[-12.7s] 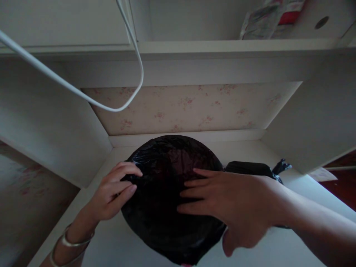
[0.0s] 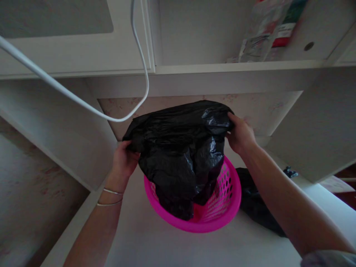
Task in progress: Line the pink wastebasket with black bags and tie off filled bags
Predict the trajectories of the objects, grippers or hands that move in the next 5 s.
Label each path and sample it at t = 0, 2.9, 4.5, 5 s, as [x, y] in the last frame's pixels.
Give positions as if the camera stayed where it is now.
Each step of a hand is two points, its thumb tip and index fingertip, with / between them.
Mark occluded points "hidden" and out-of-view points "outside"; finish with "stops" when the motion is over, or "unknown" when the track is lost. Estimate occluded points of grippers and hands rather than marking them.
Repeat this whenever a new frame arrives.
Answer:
pink plastic wastebasket: [192, 191] [194, 181] [188, 182] [192, 181]
empty black trash bag: [179, 154] [125, 203] [123, 199] [123, 199]
filled black trash bag: [260, 204] [260, 204] [313, 118] [219, 112]
left hand: [134, 140]/[134, 134] [132, 153]/[125, 152] [147, 182]/[145, 174] [152, 181]/[148, 173]
right hand: [227, 112]/[226, 116] [200, 235]/[195, 216] outside/[351, 69] [238, 66]/[230, 65]

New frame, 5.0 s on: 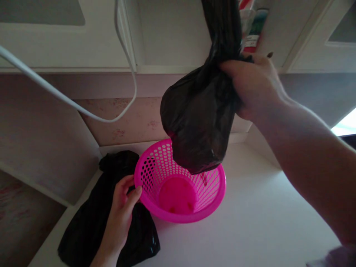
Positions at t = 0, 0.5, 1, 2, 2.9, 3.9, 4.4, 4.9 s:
filled black trash bag: [201, 111] [183, 151] [179, 179] [180, 186] [178, 184] [180, 177] [181, 174] [172, 186]
left hand: [139, 186]/[135, 177] [138, 184]/[136, 178] [140, 183]/[133, 176] [175, 180]/[168, 186] [173, 180]/[171, 188] [176, 184]/[174, 188] [170, 180]/[168, 184] [130, 183]/[137, 179]
right hand: [215, 68]/[209, 67] [189, 117]/[191, 116] [180, 164]/[183, 159] [185, 165]/[180, 170] [186, 166]/[186, 168] [196, 130]/[197, 135] [200, 125]/[200, 124] [223, 139]/[227, 132]

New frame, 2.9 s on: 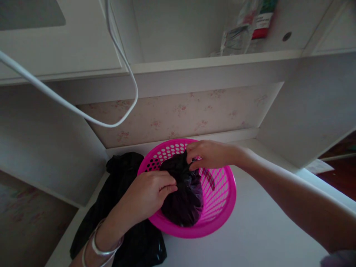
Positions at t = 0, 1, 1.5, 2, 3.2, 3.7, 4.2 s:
filled black trash bag: [182, 191] [184, 182] [185, 181] [175, 194] [175, 177] [178, 182] [189, 193]
left hand: [177, 185]/[175, 194] [180, 190]/[179, 195] [173, 188]/[170, 193] [128, 195]/[138, 186] [143, 178]/[141, 175] [137, 195]/[141, 191] [169, 266]/outside
right hand: [190, 170]/[191, 172] [200, 131]/[202, 136] [205, 125]/[205, 123] [232, 139]/[236, 132] [216, 156]/[210, 154] [224, 156]/[217, 154] [236, 191]/[232, 200]

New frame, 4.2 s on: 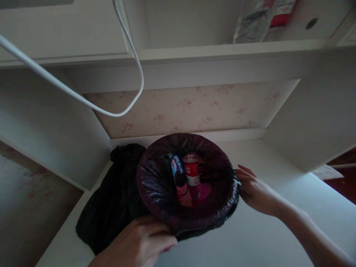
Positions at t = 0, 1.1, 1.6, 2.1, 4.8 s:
pink plastic wastebasket: [188, 184] hidden hidden [191, 182] [193, 200]
filled black trash bag: [188, 185] hidden hidden [190, 190] [193, 201]

